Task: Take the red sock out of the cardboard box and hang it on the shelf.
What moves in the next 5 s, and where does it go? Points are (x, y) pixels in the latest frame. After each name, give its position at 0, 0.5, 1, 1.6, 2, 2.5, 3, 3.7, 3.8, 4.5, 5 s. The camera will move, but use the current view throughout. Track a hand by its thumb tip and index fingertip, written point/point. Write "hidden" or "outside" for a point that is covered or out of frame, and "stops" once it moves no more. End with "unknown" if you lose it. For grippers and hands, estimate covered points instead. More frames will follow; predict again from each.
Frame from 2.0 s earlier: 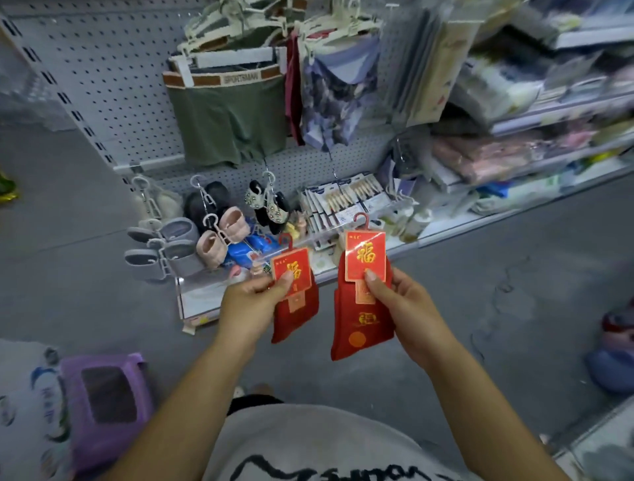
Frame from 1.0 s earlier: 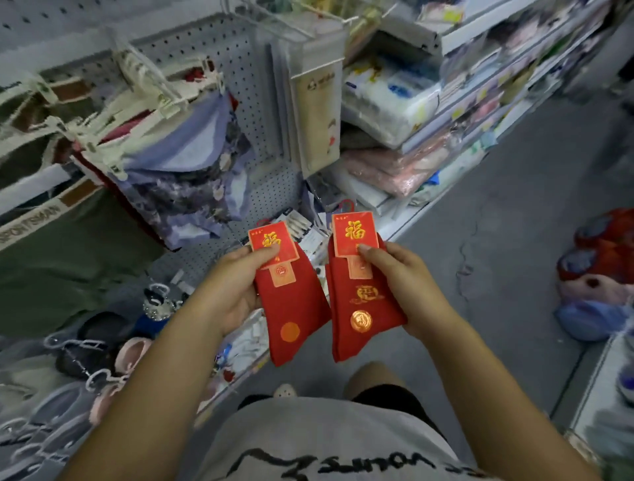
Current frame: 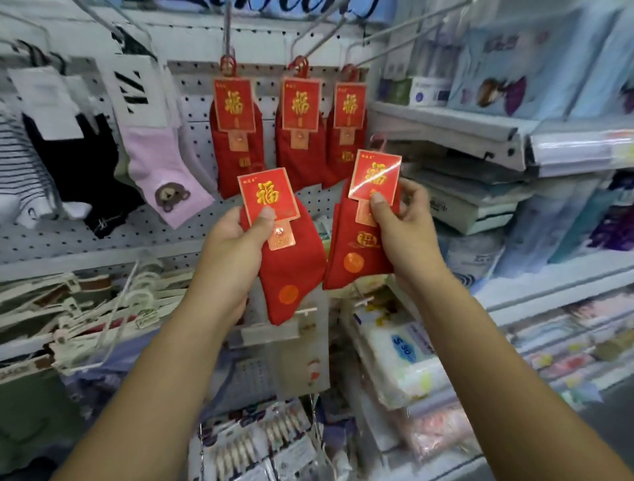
red socks with gold emblem: (364, 220) (354, 136) (355, 138) (376, 201) (357, 142) (352, 137) (350, 136) (361, 117) stops
red socks with orange sticker: (285, 244) (300, 214) (296, 212) (313, 217) (308, 216) (305, 220) (308, 205) (318, 225) (330, 218) (308, 141) (305, 147)
left hand: (267, 207)/(278, 205) (293, 170)/(298, 169) (287, 169)/(291, 168) (306, 178)/(311, 175) (296, 174)/(303, 174) (295, 177)/(300, 175) (300, 163)/(304, 160) (295, 180)/(310, 191) (287, 181)/(295, 191) (272, 66)/(238, 41) (268, 67)/(236, 42)
right hand: (375, 193)/(390, 182) (369, 114)/(389, 101) (373, 119)/(387, 100) (388, 175)/(400, 156) (376, 124)/(385, 107) (367, 121)/(380, 96) (364, 116)/(369, 97) (329, 182)/(327, 178) (340, 179)/(342, 174) (324, 100)/(337, 65) (314, 106)/(323, 74)

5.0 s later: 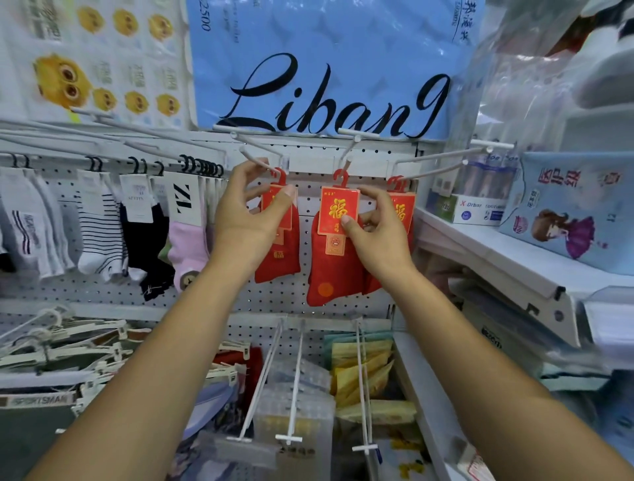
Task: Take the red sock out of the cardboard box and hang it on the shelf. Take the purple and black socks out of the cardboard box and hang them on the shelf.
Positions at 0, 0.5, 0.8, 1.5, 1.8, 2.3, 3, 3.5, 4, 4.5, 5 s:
left hand: (292, 185)/(271, 164) (262, 251)/(239, 214) (87, 421)/(68, 360) unknown
right hand: (343, 215)/(357, 187) (329, 262)/(342, 228) (156, 426)/(168, 373) outside outside outside outside outside outside outside outside

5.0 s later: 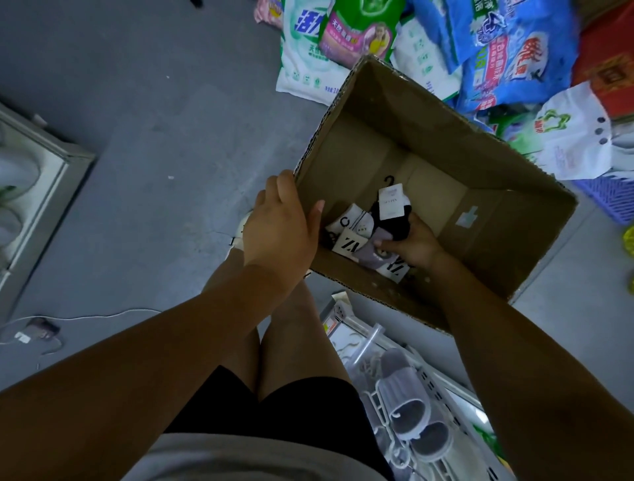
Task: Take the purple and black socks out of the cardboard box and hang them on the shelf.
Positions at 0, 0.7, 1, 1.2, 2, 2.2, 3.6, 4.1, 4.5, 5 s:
black socks with white label: (392, 214) (551, 285) (475, 427) outside outside outside hidden hidden hidden hidden
purple bear socks: (369, 249) (471, 311) (371, 415) (324, 478) outside outside hidden hidden hidden hidden
left hand: (320, 201)/(289, 181) (435, 217)/(402, 254) (400, 361)/(380, 361) (353, 399)/(351, 380) outside outside unknown
right hand: (375, 246)/(389, 217) (539, 332)/(530, 269) outside/(470, 426) outside outside outside unknown

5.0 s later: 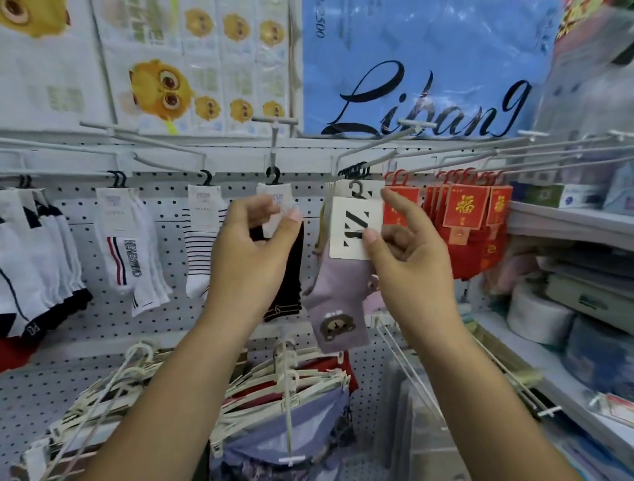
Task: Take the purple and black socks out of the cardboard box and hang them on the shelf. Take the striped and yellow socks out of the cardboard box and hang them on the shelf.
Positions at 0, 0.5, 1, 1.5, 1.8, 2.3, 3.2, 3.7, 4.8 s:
purple bear socks: (345, 275) (349, 244) (346, 249) (358, 259) stops
left hand: (293, 207)/(279, 197) (290, 162)/(290, 167) (280, 160)/(292, 169) (250, 258)/(238, 232) outside unknown
right hand: (368, 232)/(380, 191) (379, 210)/(378, 167) (371, 213)/(374, 168) (345, 277)/(362, 241) outside unknown

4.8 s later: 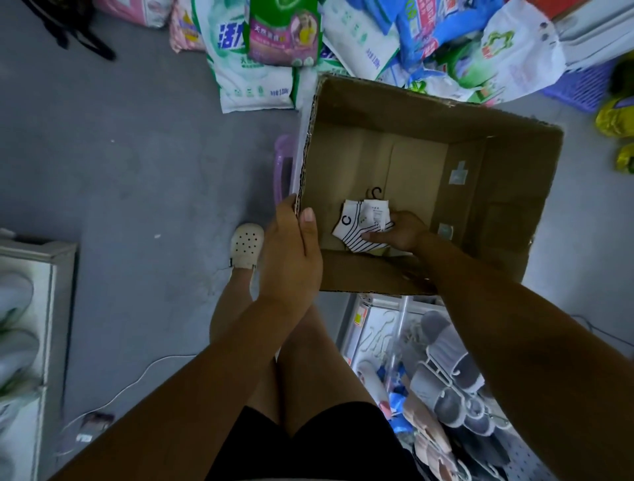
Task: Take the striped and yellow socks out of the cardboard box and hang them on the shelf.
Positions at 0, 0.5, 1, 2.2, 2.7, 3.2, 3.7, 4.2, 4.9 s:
white socks with black stripes: (362, 225) (507, 233) outside outside outside outside outside outside hidden
yellow bear socks: hidden (512, 320) outside outside outside outside outside outside hidden
left hand: (307, 207)/(303, 209) (442, 167)/(415, 169) outside outside outside outside outside unknown
right hand: (362, 238)/(369, 228) (515, 270)/(512, 223) outside outside outside outside outside outside unknown

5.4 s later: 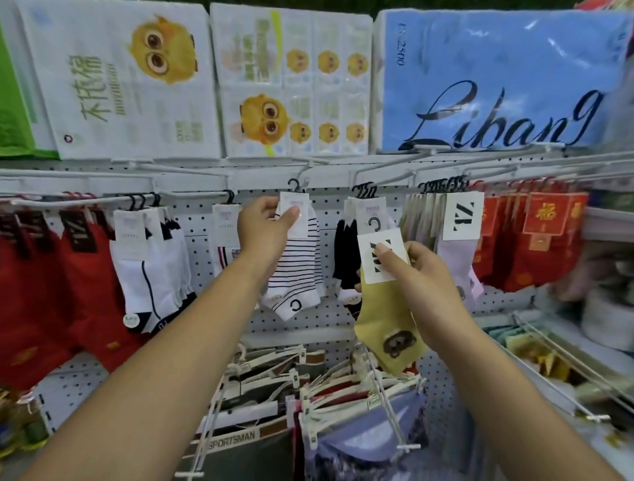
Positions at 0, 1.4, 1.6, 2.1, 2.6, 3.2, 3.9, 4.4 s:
yellow bear socks: (386, 301) (466, 302) (479, 282) (465, 259) (456, 259) (430, 254) (436, 252) (444, 250)
left hand: (296, 208)/(289, 204) (387, 222)/(371, 200) (414, 198)/(387, 173) (419, 206)/(388, 198) (448, 200)/(431, 181) (428, 204)/(412, 194) (429, 214)/(401, 202) (508, 259)/(496, 240)
right hand: (377, 241)/(374, 253) (481, 243)/(508, 220) (489, 226)/(511, 193) (478, 215)/(484, 186) (470, 187)/(458, 174) (447, 198)/(431, 201) (462, 202)/(430, 209) (543, 225)/(549, 220)

